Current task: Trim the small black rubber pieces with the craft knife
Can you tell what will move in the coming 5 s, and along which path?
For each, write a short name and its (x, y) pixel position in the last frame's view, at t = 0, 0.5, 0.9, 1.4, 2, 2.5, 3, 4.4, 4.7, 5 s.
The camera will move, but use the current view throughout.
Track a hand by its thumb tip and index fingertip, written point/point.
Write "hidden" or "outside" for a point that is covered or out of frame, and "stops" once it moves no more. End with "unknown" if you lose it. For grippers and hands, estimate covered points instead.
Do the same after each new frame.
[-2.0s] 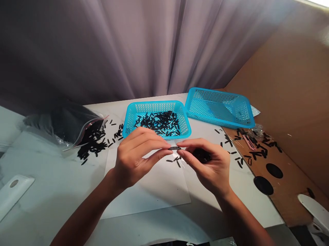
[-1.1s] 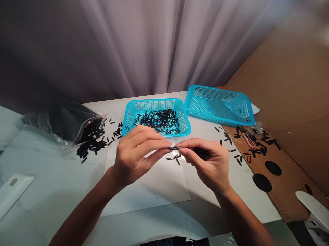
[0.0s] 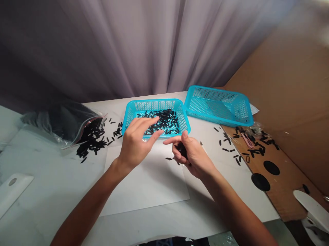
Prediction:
handful of black rubber pieces: (182, 150) (178, 155) (190, 146) (196, 149) (197, 151) (198, 151) (198, 152) (178, 153) (177, 153) (190, 147)
small black rubber piece: hidden hidden (167, 141) (171, 143) (172, 144) (173, 146) (174, 147) hidden hidden hidden
left hand: (165, 133)/(164, 125) (168, 149)/(173, 151) (163, 140)/(166, 139) (169, 144)/(170, 144) (170, 146)/(169, 146) (169, 146)/(167, 148) (168, 144)/(166, 151) (173, 147)/(174, 150) (172, 147)/(174, 152) (164, 140)/(167, 141)
right hand: (179, 130)/(168, 147) (172, 136)/(171, 154) (171, 143)/(168, 142) (175, 144)/(173, 143) (175, 147)/(174, 145) (175, 147)/(173, 148) (177, 145)/(175, 152) (175, 133)/(163, 141) (176, 133)/(163, 139) (177, 137)/(170, 137)

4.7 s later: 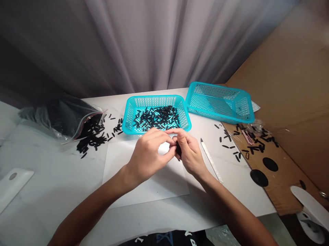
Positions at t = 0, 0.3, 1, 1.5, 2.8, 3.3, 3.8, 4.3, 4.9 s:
handful of black rubber pieces: (178, 148) (192, 142) (195, 148) (196, 147) (190, 149) (178, 152) (184, 148) (194, 148) (197, 150)
small black rubber piece: hidden (171, 135) (176, 139) (176, 140) hidden hidden hidden hidden hidden
small black rubber piece: hidden hidden hidden hidden hidden hidden (171, 135) (175, 139) (177, 141)
left hand: (173, 143)/(175, 147) (166, 136)/(168, 136) (174, 140)/(174, 138) (174, 141)/(170, 140) (163, 128)/(163, 135) (175, 148)/(176, 149) (168, 134)/(168, 134) (172, 140)/(172, 138) (175, 143)/(173, 142)
right hand: (177, 129)/(164, 135) (179, 132)/(172, 132) (177, 141)/(179, 139) (177, 142)/(178, 141) (183, 131)/(176, 137) (175, 131)/(171, 147) (175, 131)/(170, 138) (177, 142)/(176, 139) (179, 143)/(177, 142)

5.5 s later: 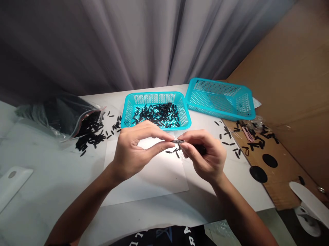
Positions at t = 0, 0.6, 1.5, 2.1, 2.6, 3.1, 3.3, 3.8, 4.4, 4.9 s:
handful of black rubber pieces: (200, 149) (205, 145) (179, 150) (195, 146) (200, 149) (202, 151) (203, 151) (204, 151) stops
small black rubber piece: (178, 141) (197, 127) hidden hidden hidden hidden hidden hidden hidden hidden
small black rubber piece: hidden hidden hidden (174, 137) (178, 140) (177, 142) (178, 142) (178, 145) stops
left hand: (176, 144)/(175, 142) (175, 144)/(173, 141) (176, 146)/(177, 148) (174, 138)/(173, 134) (173, 140)/(174, 140) (175, 142)/(173, 142) (173, 141)/(174, 143) (177, 147)/(173, 146) (178, 149)/(171, 147) (177, 148)/(173, 149)
right hand: (179, 143)/(179, 141) (197, 131)/(195, 130) (175, 130)/(160, 132) (176, 139)/(174, 137) (178, 143)/(178, 139) (178, 145)/(178, 141) (177, 146)/(179, 141) (178, 147)/(179, 144) stops

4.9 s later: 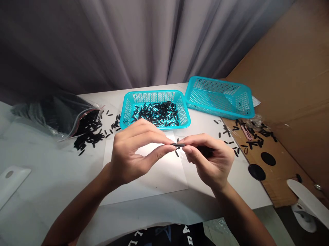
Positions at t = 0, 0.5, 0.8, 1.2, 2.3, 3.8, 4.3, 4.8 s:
handful of black rubber pieces: (205, 151) (202, 150) (202, 150) (202, 150) (187, 143) (200, 146) stops
small black rubber piece: hidden hidden hidden hidden (168, 136) (175, 137) stops
left hand: (176, 146)/(172, 147) (169, 141)/(168, 150) (169, 140)/(168, 150) (170, 141)/(170, 149) (170, 132)/(165, 134) (172, 137)/(170, 138) (172, 136)/(170, 141) (170, 135)/(169, 144)
right hand: (179, 145)/(178, 145) (179, 143)/(177, 146) (178, 143)/(176, 147) (178, 144)/(176, 144) (167, 139)/(168, 137) (177, 139)/(177, 140) (177, 140)/(177, 143) (176, 140)/(176, 144)

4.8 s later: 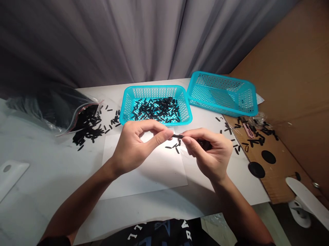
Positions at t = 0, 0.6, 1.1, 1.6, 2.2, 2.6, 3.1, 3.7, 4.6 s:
handful of black rubber pieces: (205, 145) (198, 136) (182, 141) (179, 141) (194, 141) (202, 143) (203, 143) (203, 144) (189, 140)
left hand: (172, 131)/(171, 140) (158, 114)/(160, 112) (173, 136)/(175, 138) (168, 135)/(169, 140) (171, 134)/(169, 133) (174, 136)/(172, 134) (172, 134)/(172, 134) (169, 131)/(169, 139) (160, 116)/(160, 111)
right hand: (179, 137)/(179, 140) (175, 130)/(175, 127) (166, 139)/(164, 128) (165, 137)/(163, 131) (173, 135)/(171, 133) (177, 136)/(177, 133) (180, 134)/(178, 136) (181, 134)/(179, 141) (190, 116)/(175, 129)

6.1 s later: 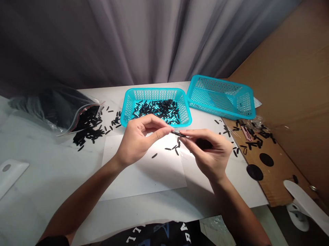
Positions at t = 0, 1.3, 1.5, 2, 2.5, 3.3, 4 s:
handful of black rubber pieces: (204, 143) (206, 147) (205, 147) (202, 146) (218, 157) (209, 159) (197, 144)
small black rubber piece: (178, 134) (179, 137) (178, 138) (178, 139) (187, 158) (176, 151) (176, 138)
small black rubber piece: hidden hidden hidden hidden (176, 170) (168, 159) hidden
left hand: (173, 130)/(170, 130) (170, 136)/(174, 138) (170, 137)/(175, 138) (170, 138)/(177, 143) (183, 160)/(183, 160) (169, 151)/(175, 154) (171, 139)/(174, 143)
right hand: (179, 137)/(180, 133) (178, 139)/(180, 136) (178, 140)/(180, 137) (177, 139)/(177, 137) (182, 155)/(185, 159) (180, 151)/(176, 151) (174, 139)/(170, 140)

